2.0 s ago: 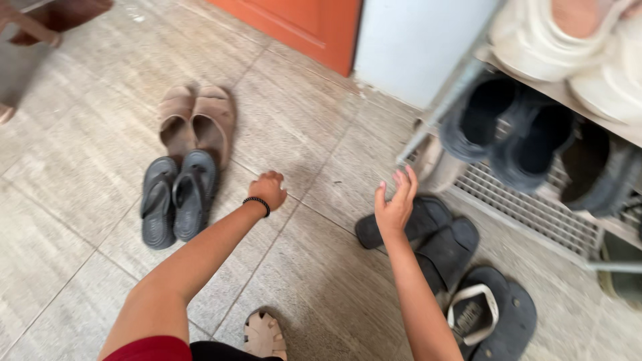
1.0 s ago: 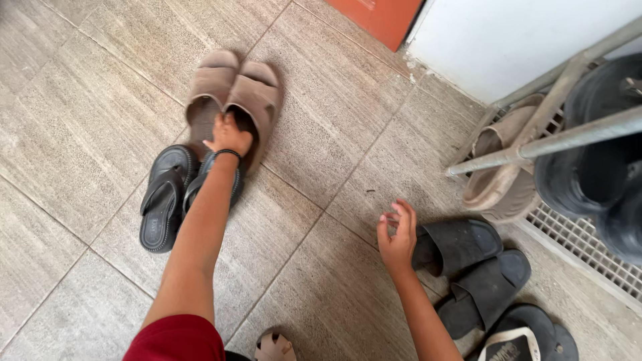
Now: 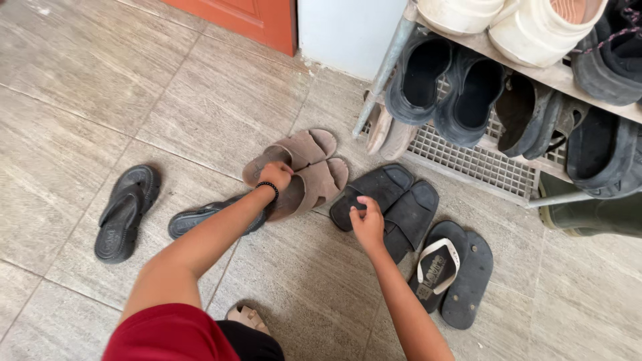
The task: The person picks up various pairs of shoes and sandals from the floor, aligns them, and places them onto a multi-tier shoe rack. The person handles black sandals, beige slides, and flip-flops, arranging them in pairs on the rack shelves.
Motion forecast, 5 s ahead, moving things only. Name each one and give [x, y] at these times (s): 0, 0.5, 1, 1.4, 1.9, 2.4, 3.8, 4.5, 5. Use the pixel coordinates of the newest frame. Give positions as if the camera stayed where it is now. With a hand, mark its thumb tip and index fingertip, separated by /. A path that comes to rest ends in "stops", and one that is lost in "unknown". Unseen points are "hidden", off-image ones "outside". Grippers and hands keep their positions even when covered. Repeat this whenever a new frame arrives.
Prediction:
brown slide sandal: [291, 154] [292, 161] [381, 187] [448, 204] [427, 220] [422, 221] [412, 229] [404, 247] [420, 250]
brown slide sandal: [309, 188] [312, 191] [376, 230] [427, 248] [458, 235] [450, 228] [477, 268] [416, 266] [435, 261]
left hand: [286, 177]/[294, 178] [297, 180]/[305, 164] [363, 207]/[370, 197] [418, 231]/[426, 215] [412, 229]/[404, 199] [396, 221]/[398, 198] [381, 212]/[392, 197] [376, 239]/[379, 222] [387, 247]/[386, 224]
right hand: [353, 209]/[360, 200] [368, 212]/[371, 205] [457, 240]/[457, 229] [471, 240]/[468, 225] [495, 226]/[519, 213] [448, 230]/[476, 211] [471, 260]/[464, 242] [427, 264]/[418, 271] [422, 258]/[419, 274]

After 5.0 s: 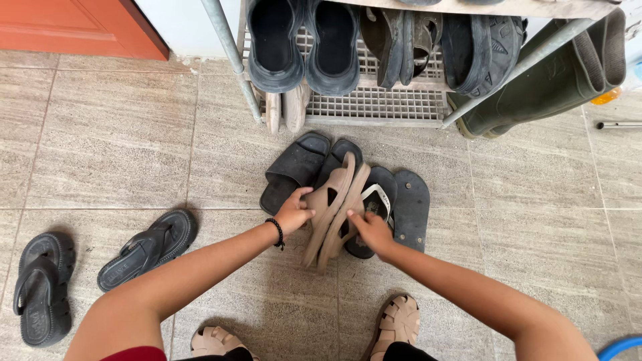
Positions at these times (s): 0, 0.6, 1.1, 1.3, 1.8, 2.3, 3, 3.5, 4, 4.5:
brown slide sandal: [328, 208] [334, 122] [326, 104] [322, 101] [323, 109] [313, 105] [315, 111] stops
brown slide sandal: [345, 214] [353, 123] [345, 100] [340, 99] [337, 105] [328, 103] [336, 109] stops
dark gray thick-soled flip-flop: [44, 288] [44, 288] [44, 288] [44, 288] [44, 288] [44, 288] [44, 288] [44, 288] [82, 239] [225, 175]
dark gray thick-soled flip-flop: [147, 249] [147, 249] [147, 249] [147, 249] [147, 249] [147, 249] [147, 249] [147, 249] [149, 238] [270, 200]
left hand: [314, 211]/[310, 187] [325, 117]/[315, 106] [309, 125]/[316, 122] [303, 132]/[314, 132] [253, 167]/[264, 164] [242, 188]/[252, 185] [168, 181]/[173, 179] [58, 278]/[49, 266] [127, 249]/[116, 234] [235, 198]/[238, 185]
right hand: [349, 212]/[355, 226] [359, 114]/[366, 118] [328, 130]/[349, 122] [315, 131]/[354, 114] [318, 123]/[351, 105] [311, 124]/[345, 100] [314, 131]/[332, 120] [309, 184]/[316, 164] [300, 184]/[306, 166] [329, 166]/[335, 152]

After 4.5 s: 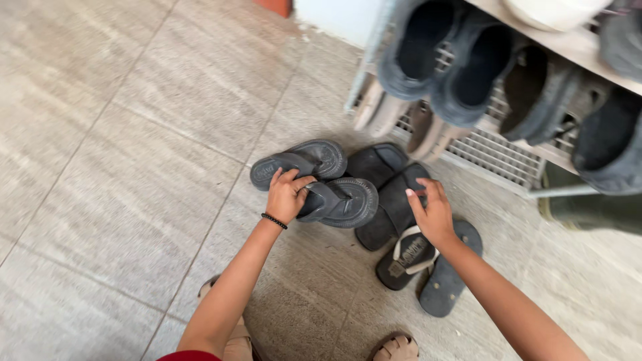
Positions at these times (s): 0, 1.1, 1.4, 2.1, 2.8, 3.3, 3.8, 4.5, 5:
dark gray thick-soled flip-flop: [299, 163] [371, 170] [368, 175] [409, 210] [417, 214] [457, 222] [487, 227] [491, 228] [480, 230]
dark gray thick-soled flip-flop: [333, 203] [354, 217] [351, 217] [359, 202] [377, 206] [382, 204] [398, 204] [391, 215] [382, 207]
left hand: [305, 190]/[313, 178] [383, 265]/[350, 240] [371, 248]/[353, 231] [348, 223]/[349, 225] [357, 220]/[363, 213] [363, 216]/[366, 210] [379, 210]/[381, 206] [374, 194]/[385, 185] [415, 202]/[407, 190]
right hand: [410, 193]/[419, 181] [382, 209]/[381, 182] [380, 205]/[392, 193] [425, 229]/[422, 221] [438, 236]/[434, 226] [472, 243]/[471, 234] [499, 269]/[505, 254] [504, 261]/[511, 248] [494, 254]/[500, 243]

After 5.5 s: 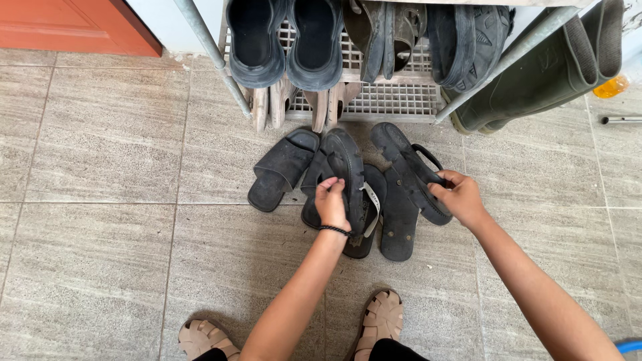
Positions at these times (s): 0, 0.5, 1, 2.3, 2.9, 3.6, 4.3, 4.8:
dark gray thick-soled flip-flop: [411, 172] [368, 175] [391, 170] [384, 109] [392, 103] [371, 98] [379, 99] [389, 101]
dark gray thick-soled flip-flop: [343, 178] [347, 181] [372, 169] [358, 112] [370, 97] [353, 96] [366, 99] [366, 99]
left hand: [340, 182]/[336, 179] [327, 180]/[322, 174] [354, 164]/[350, 158] [367, 151]/[348, 124] [378, 125]/[361, 99] [356, 112]/[338, 106] [344, 130]/[336, 128] [338, 136]/[333, 133]
right hand: [431, 186]/[430, 182] [386, 188]/[386, 188] [409, 186]/[406, 185] [386, 112]/[388, 121] [387, 117]/[387, 118] [368, 100]/[375, 94] [375, 115]/[387, 94] [383, 114]/[398, 98]

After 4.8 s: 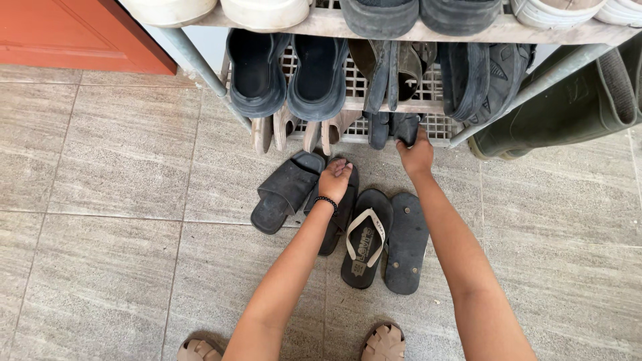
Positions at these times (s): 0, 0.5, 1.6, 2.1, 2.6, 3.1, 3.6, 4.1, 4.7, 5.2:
black slide sandal: [288, 191] [288, 191] [288, 191] [288, 191] [290, 189] [252, 219] [252, 208] [330, 196] [319, 191] [302, 204]
black slide sandal: [336, 209] [336, 209] [336, 209] [336, 209] [336, 209] [328, 203] [348, 216] [380, 205] [377, 180] [366, 178]
left hand: [350, 165]/[344, 161] [345, 167]/[341, 164] [330, 174]/[328, 170] [291, 210]/[280, 208] [288, 196]/[288, 198] [251, 232]/[251, 235] [244, 221]/[243, 226] [313, 208]/[314, 208] [302, 202]/[300, 200] [289, 213]/[290, 205]
right hand: [398, 142]/[415, 125] [405, 141]/[416, 131] [413, 164]/[433, 153] [403, 243]/[410, 228] [374, 212]/[376, 200] [315, 179]/[336, 165] [350, 187]/[364, 192] [397, 186]/[397, 190] [392, 193]/[391, 186] [380, 201]/[391, 217]

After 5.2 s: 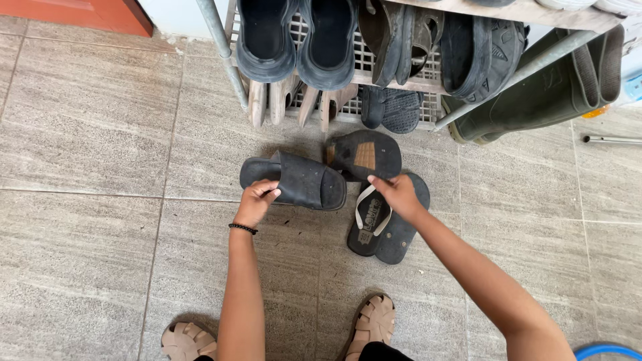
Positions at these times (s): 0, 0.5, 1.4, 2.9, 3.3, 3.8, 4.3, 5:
black slide sandal: [295, 183] [300, 211] [313, 219] [370, 213] [434, 193] [414, 193] [416, 211] [444, 240]
black slide sandal: [363, 155] [339, 215] [345, 215] [379, 191] [506, 168] [447, 204] [441, 241] [439, 296]
left hand: [280, 192]/[281, 184] [280, 210]/[284, 202] [311, 249]/[303, 207] [359, 217]/[362, 188] [364, 201]/[341, 194] [380, 182]/[401, 185] [393, 193]/[409, 200] [422, 215]/[416, 204]
right hand: [372, 180]/[381, 196] [333, 183]/[341, 194] [348, 187]/[349, 195] [378, 222]/[386, 202] [467, 184]/[471, 185] [422, 235]/[446, 222] [401, 261]/[418, 243] [449, 274]/[452, 277]

